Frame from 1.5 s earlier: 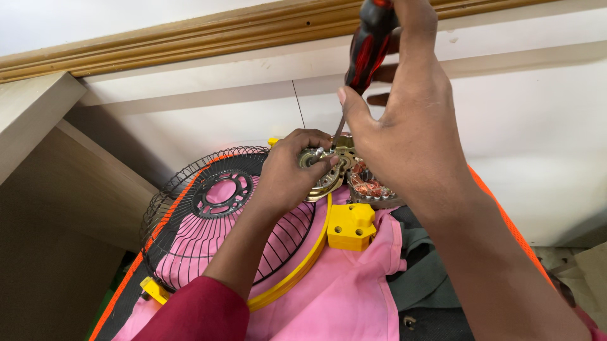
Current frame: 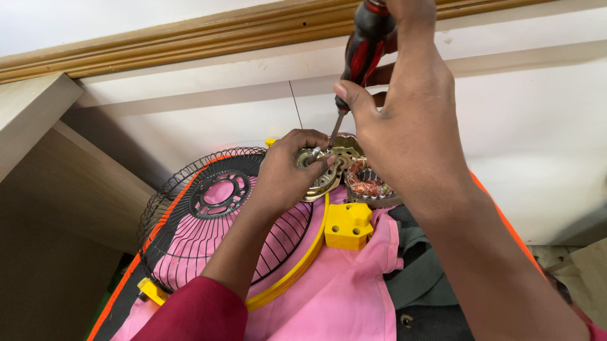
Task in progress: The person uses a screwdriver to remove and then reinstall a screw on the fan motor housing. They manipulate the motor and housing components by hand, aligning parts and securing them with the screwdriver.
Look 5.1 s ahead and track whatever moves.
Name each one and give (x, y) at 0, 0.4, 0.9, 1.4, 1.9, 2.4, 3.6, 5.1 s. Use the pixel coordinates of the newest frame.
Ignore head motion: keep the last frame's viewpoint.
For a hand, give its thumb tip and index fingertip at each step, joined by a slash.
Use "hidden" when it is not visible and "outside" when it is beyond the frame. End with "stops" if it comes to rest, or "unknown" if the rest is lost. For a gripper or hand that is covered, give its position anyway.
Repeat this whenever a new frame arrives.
right hand: (346, 84)/(379, 2) (352, 89)/(382, 2) (352, 77)/outside (344, 80)/outside (350, 78)/outside (337, 83)/outside (343, 91)/outside (343, 94)/outside

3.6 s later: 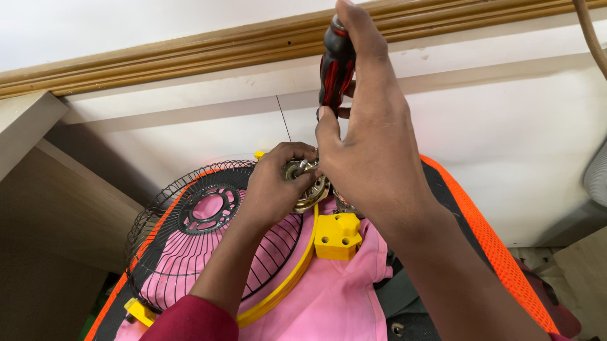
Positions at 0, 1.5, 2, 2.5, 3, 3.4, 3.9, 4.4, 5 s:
right hand: (325, 105)/(346, 7) (325, 108)/(351, 19) (321, 103)/(349, 6) (326, 106)/(353, 16) (325, 98)/(356, 8) (331, 103)/(360, 10) (328, 103)/(361, 15) (322, 103)/(345, 6) (329, 98)/(357, 6)

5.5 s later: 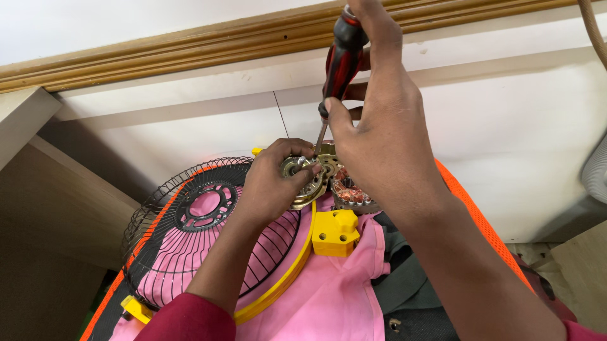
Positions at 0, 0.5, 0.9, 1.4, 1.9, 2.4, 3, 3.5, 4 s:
red and black screwdriver: hidden hidden (395, 124) (394, 216) (406, 228) stops
left hand: (317, 169)/(308, 155) (317, 169)/(308, 155) (316, 168)/(307, 156) (318, 168)/(308, 155) (316, 169)/(309, 153) (315, 169)/(304, 158) (308, 164)/(295, 147) (310, 167)/(296, 138) (310, 166)/(300, 143)
right hand: (328, 102)/(360, 2) (334, 104)/(374, 5) (399, 83)/(444, 30) (369, 169)/(379, 144) (378, 166)/(387, 177) (331, 164)/(324, 147) (319, 187)/(330, 127) (322, 192)/(330, 128) (325, 194)/(335, 130)

